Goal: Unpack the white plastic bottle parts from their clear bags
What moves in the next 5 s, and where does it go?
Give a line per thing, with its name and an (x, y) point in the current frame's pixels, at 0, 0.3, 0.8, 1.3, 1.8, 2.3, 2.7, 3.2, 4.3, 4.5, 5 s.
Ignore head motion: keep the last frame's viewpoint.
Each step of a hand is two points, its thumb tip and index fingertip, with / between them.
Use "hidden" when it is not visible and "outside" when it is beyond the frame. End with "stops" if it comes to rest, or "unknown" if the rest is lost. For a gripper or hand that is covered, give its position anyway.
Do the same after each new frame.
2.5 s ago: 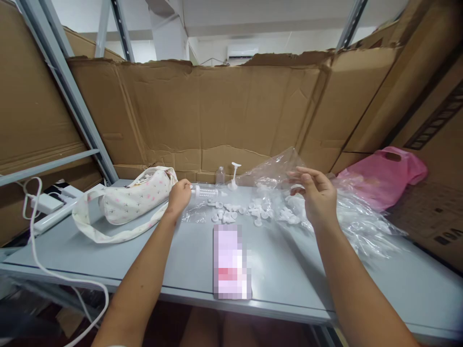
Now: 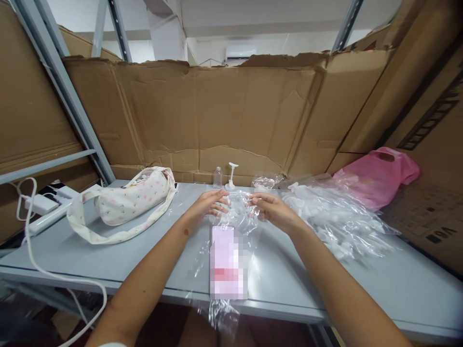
clear plastic bag: (226, 253) (222, 255) (230, 249) (235, 213) (239, 190) (241, 175) (232, 167) (234, 179) (231, 184) stops
left hand: (224, 191)/(229, 195) (223, 194)/(223, 198) (214, 188)/(216, 189) (222, 198)/(223, 203) (224, 200)/(225, 201) (225, 200)/(225, 200) (222, 197)/(221, 196) (225, 208)/(223, 183) (223, 199)/(213, 190) (223, 200)/(218, 189) (221, 197)/(214, 191)
right hand: (253, 200)/(248, 199) (245, 205)/(247, 210) (244, 203)/(247, 207) (256, 191)/(253, 190) (253, 195)/(252, 196) (246, 200)/(248, 205) (246, 202)/(243, 195) (247, 203)/(244, 197) (239, 202)/(242, 200) (242, 200)/(243, 204) (241, 200)/(240, 200)

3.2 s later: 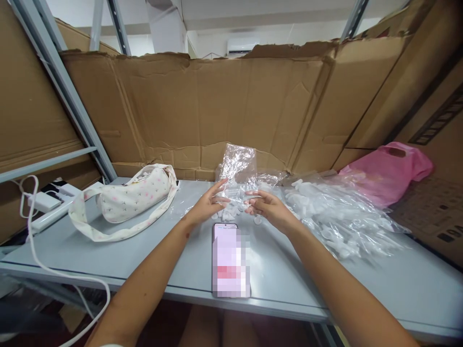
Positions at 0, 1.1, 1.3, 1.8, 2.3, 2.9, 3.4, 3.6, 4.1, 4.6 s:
clear plastic bag: (238, 175) (235, 181) (236, 181) (234, 179) (198, 174) (190, 203) (193, 202) (195, 201) (190, 200) (190, 200)
clear ribbed bottle barrel: hidden hidden hidden hidden (236, 193) (236, 193) (236, 193) (236, 193) (236, 191) (241, 183)
small white nozzle cap: hidden hidden hidden hidden hidden (223, 194) (223, 194) (223, 194) (223, 192) (226, 183)
left hand: (228, 206)/(226, 180) (226, 197)/(215, 187) (226, 197)/(220, 187) (224, 195)/(216, 188) (186, 197)/(180, 181) (172, 215)/(172, 204) (178, 207)/(180, 200) (180, 202)/(182, 198) (219, 194)/(220, 186) (213, 189)/(224, 184)
right hand: (250, 200)/(247, 194) (242, 199)/(245, 198) (245, 197)/(246, 201) (245, 197)/(243, 197) (250, 195)/(245, 195) (252, 195)/(246, 198) (251, 195)/(246, 199) (251, 196)/(246, 199) (253, 195)/(248, 198) (254, 197)/(252, 187)

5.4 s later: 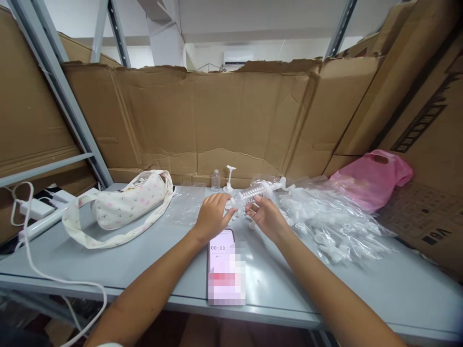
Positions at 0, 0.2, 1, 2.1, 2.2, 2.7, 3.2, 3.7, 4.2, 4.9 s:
clear ribbed bottle barrel: (250, 195) (247, 200) (244, 202) (245, 200) (245, 200) (244, 201) (247, 197) (249, 197) (243, 200) (235, 209)
white plunger with collar: (273, 186) (269, 193) (266, 194) (272, 195) (272, 193) (271, 194) (272, 195) (275, 194) (269, 194) (252, 204)
small white nozzle cap: (233, 201) (232, 205) (229, 207) (226, 204) (227, 205) (222, 204) (221, 202) (214, 200) hidden hidden
left hand: (235, 209)/(232, 199) (234, 210)/(231, 201) (231, 208)/(229, 217) (230, 207)/(226, 205) (227, 203)/(224, 211) (221, 195)/(218, 212) (225, 200)/(223, 204) (212, 202)/(213, 201) (218, 203)/(222, 196) (236, 221)/(234, 202)
right hand: (256, 196)/(258, 198) (256, 192)/(251, 199) (253, 199)/(247, 202) (253, 197)/(249, 198) (254, 196)/(249, 198) (252, 199)/(249, 198) (254, 196)/(252, 198) (252, 200)/(256, 199) (248, 201)/(250, 204) (248, 198)/(248, 207)

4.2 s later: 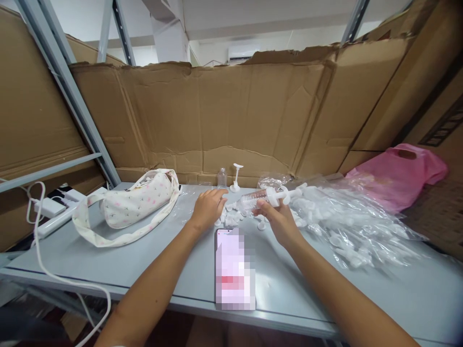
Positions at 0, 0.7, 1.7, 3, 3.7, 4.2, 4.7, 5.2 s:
clear ribbed bottle barrel: (253, 200) (243, 211) (220, 185) stops
white plunger with collar: (285, 195) (264, 206) (263, 179) (248, 177) stops
clear plastic bag: hidden hidden hidden (288, 186) (248, 184) (253, 221) (258, 232) (254, 186)
clear barrel with white plunger: hidden hidden hidden hidden (257, 201) (254, 229) (261, 240) (253, 187)
left hand: (226, 203)/(229, 195) (245, 221)/(242, 201) (219, 189)/(223, 174) (222, 201)/(223, 188) (235, 198)/(240, 178) (225, 208)/(231, 209) (236, 240)/(247, 217) (227, 198)/(231, 186)
right hand: (258, 200)/(259, 204) (258, 198)/(258, 207) (257, 176)/(254, 180) (274, 187)/(275, 187) (270, 175)/(262, 176) (245, 203)/(238, 206) (243, 209)/(236, 207) (314, 170)/(300, 167)

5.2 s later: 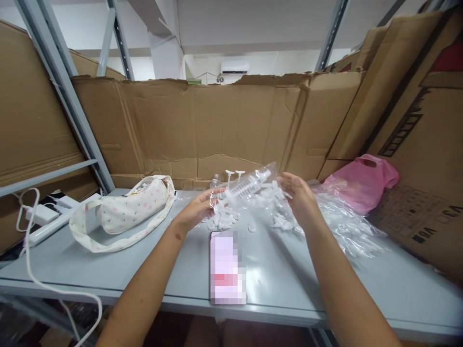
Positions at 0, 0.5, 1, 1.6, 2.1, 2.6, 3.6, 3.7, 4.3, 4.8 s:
clear plastic bag: (245, 191) (235, 196) (236, 198) (252, 183) (263, 182) (264, 173) (269, 172) (266, 173) (231, 258) (229, 245)
clear barrel with white plunger: (242, 191) (232, 195) (233, 197) (220, 191) (212, 196) (210, 195) (233, 203) stops
left hand: (220, 201)/(224, 191) (215, 201)/(218, 196) (216, 209)/(218, 208) (201, 196)/(200, 193) (195, 196)/(196, 192) (193, 196)/(195, 192) (217, 208)/(220, 203) unknown
right hand: (293, 177)/(283, 174) (263, 190)/(253, 188) (260, 195)/(261, 191) (279, 187)/(282, 183) (290, 185)/(292, 179) (289, 167)/(288, 158) (311, 169)/(317, 161) (308, 171)/(314, 163) (253, 203)/(249, 191) (246, 205)/(251, 212)

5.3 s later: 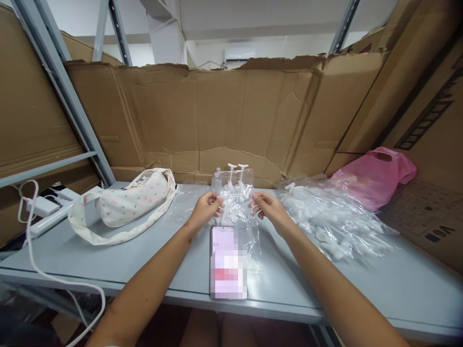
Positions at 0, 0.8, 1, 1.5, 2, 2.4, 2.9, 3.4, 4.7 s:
clear plastic bag: (234, 217) (226, 188) (228, 188) (226, 180) (211, 169) (239, 180) (230, 183) stops
left hand: (226, 198)/(220, 201) (213, 187)/(208, 193) (212, 187)/(209, 192) (221, 193)/(218, 195) (211, 186)/(209, 186) (228, 204)/(228, 188) (229, 204)/(231, 197) (227, 198)/(227, 199) (220, 194)/(216, 197)
right hand: (251, 196)/(251, 200) (247, 201)/(251, 209) (250, 199)/(251, 205) (251, 197)/(246, 196) (243, 220)/(239, 216) (250, 199)/(247, 200) (250, 207)/(245, 194) (243, 203)/(245, 204) (247, 197)/(251, 203)

